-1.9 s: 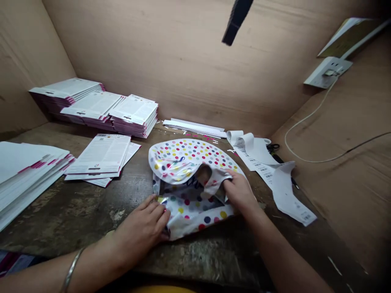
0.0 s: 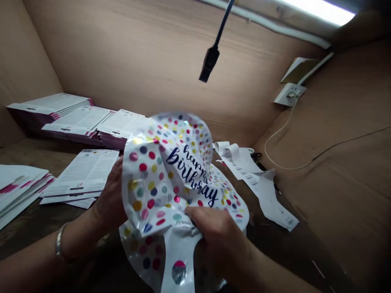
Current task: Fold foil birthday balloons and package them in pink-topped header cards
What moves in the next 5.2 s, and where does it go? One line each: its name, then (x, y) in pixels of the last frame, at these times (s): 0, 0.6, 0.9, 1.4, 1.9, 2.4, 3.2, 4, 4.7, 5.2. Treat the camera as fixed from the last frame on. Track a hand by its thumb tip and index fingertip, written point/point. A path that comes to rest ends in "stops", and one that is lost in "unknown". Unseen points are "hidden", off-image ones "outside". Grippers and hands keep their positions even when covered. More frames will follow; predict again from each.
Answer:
polka-dot happy birthday foil balloon: (180, 179) (190, 208) (184, 211) (185, 181) (185, 186) (183, 188) (180, 188) (186, 190) (191, 195) (178, 249)
right hand: (200, 233)/(185, 227) (212, 273)/(189, 242) (234, 249)/(218, 227) (231, 200)/(227, 206) (231, 197)/(231, 206) (230, 199)/(231, 205) (195, 238)/(195, 211) (210, 230)/(205, 210) (228, 234)/(219, 226) (227, 242)/(217, 212)

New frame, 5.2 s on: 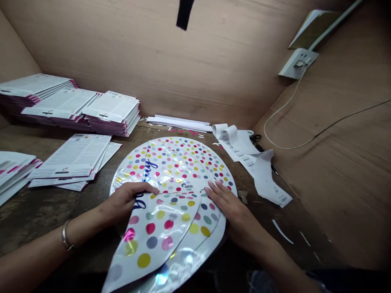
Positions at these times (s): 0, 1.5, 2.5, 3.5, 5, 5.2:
polka-dot happy birthday foil balloon: (168, 224) (163, 182) (164, 183) (161, 186) (168, 184) (168, 185)
left hand: (149, 199)/(158, 196) (130, 197)/(138, 181) (163, 197)/(161, 177) (147, 165)/(143, 167) (144, 184)/(144, 181) (145, 184)/(152, 179)
right hand: (217, 217)/(208, 190) (196, 180)/(202, 188) (178, 189)/(174, 175) (173, 197)/(170, 179) (193, 186)/(197, 197) (195, 186)/(197, 193)

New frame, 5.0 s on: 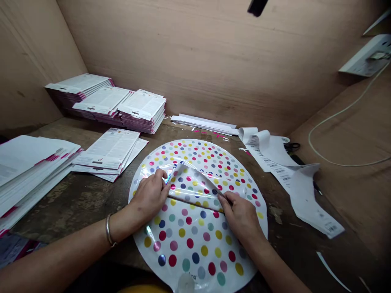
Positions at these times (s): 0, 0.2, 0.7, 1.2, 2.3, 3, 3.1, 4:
polka-dot happy birthday foil balloon: (192, 187) (192, 188) (203, 191) (207, 189) (206, 204) (194, 216) (192, 217) (191, 221)
left hand: (169, 184)/(169, 180) (170, 184)/(176, 180) (199, 194)/(201, 175) (197, 195)/(199, 174) (188, 202)/(199, 195) (175, 222)/(186, 215) (173, 221)/(185, 213) (164, 237)/(182, 221)
right hand: (220, 194)/(223, 206) (221, 194)/(222, 201) (222, 193)/(223, 191) (227, 186)/(226, 177) unknown

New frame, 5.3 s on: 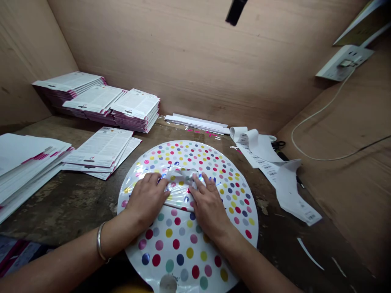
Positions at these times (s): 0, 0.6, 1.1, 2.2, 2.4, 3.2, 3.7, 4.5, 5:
polka-dot happy birthday foil balloon: (180, 190) (183, 188) (192, 209) hidden hidden hidden (198, 208) (216, 207) (204, 207)
white pink-topped header card: hidden hidden hidden outside outside (171, 207) (158, 189) (173, 198) (174, 200)
left hand: (167, 189)/(169, 184) (177, 201)/(186, 185) (168, 198)/(180, 207) (57, 179)/(68, 178) outside (156, 228)/(172, 189) (165, 232)/(182, 183) (164, 226)/(181, 176) (164, 229)/(183, 179)
right hand: (195, 197)/(188, 188) (194, 205)/(184, 183) (235, 210)/(193, 195) unknown

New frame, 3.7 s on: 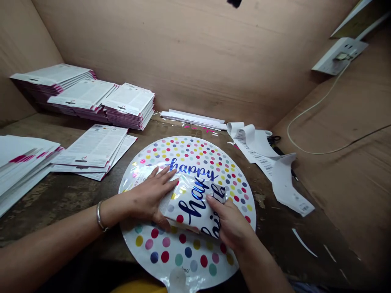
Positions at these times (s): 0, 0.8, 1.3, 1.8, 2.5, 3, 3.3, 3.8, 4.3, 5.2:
polka-dot happy birthday foil balloon: (197, 205) (215, 204) (203, 204) hidden hidden hidden hidden hidden hidden hidden
white pink-topped header card: (156, 189) (172, 197) (173, 199) (177, 204) (182, 195) (178, 192) stops
left hand: (165, 231)/(180, 181) (163, 225)/(179, 174) (163, 228)/(181, 176) (166, 236)/(192, 184) (169, 216)/(178, 205) (166, 216)/(176, 201) (167, 215)/(175, 201) (166, 213)/(175, 199) stops
right hand: (207, 194)/(205, 191) (223, 196)/(221, 191) (207, 200)/(214, 208) (204, 197)/(199, 198) (198, 221)/(186, 207) (180, 209)/(174, 209) (180, 212)/(173, 216) (188, 213)/(182, 217) (178, 207)/(175, 212) (202, 229)/(200, 236)

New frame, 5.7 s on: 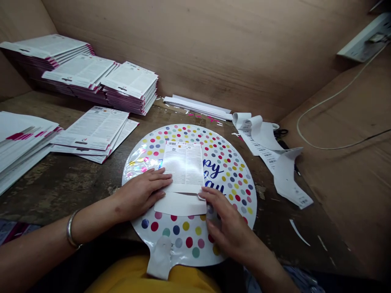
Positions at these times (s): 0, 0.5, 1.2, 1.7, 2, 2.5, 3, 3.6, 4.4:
white pink-topped header card: (183, 175) (182, 173) (181, 169) (182, 170) (181, 170) (185, 165) (178, 163) (191, 170) (198, 182)
left hand: (164, 192)/(176, 182) (171, 208)/(177, 202) (169, 189)/(170, 171) (169, 190)/(171, 170) (169, 189)/(171, 171) (183, 189)/(181, 176) (180, 188)/(178, 177) (181, 190)/(180, 179) (182, 206)/(177, 175)
right hand: (208, 217)/(196, 193) (200, 207)/(191, 199) (189, 190)/(202, 182) (193, 182)/(202, 173) (196, 183)/(199, 174) (208, 184)/(201, 177) (200, 196)/(201, 177) (203, 209)/(199, 203) (209, 198)/(200, 185)

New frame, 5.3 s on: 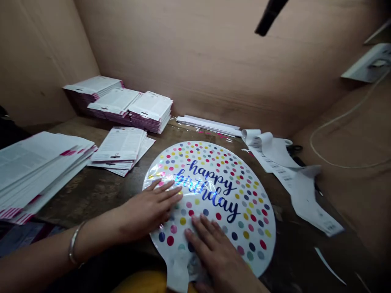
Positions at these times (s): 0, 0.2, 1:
polka-dot happy birthday foil balloon: (208, 199) (208, 199) (203, 187)
left hand: (165, 208)/(181, 193) (182, 220)/(195, 202) (160, 187)/(170, 184)
right hand: (205, 289)/(188, 232) (204, 269)/(186, 236) (251, 216)/(239, 199)

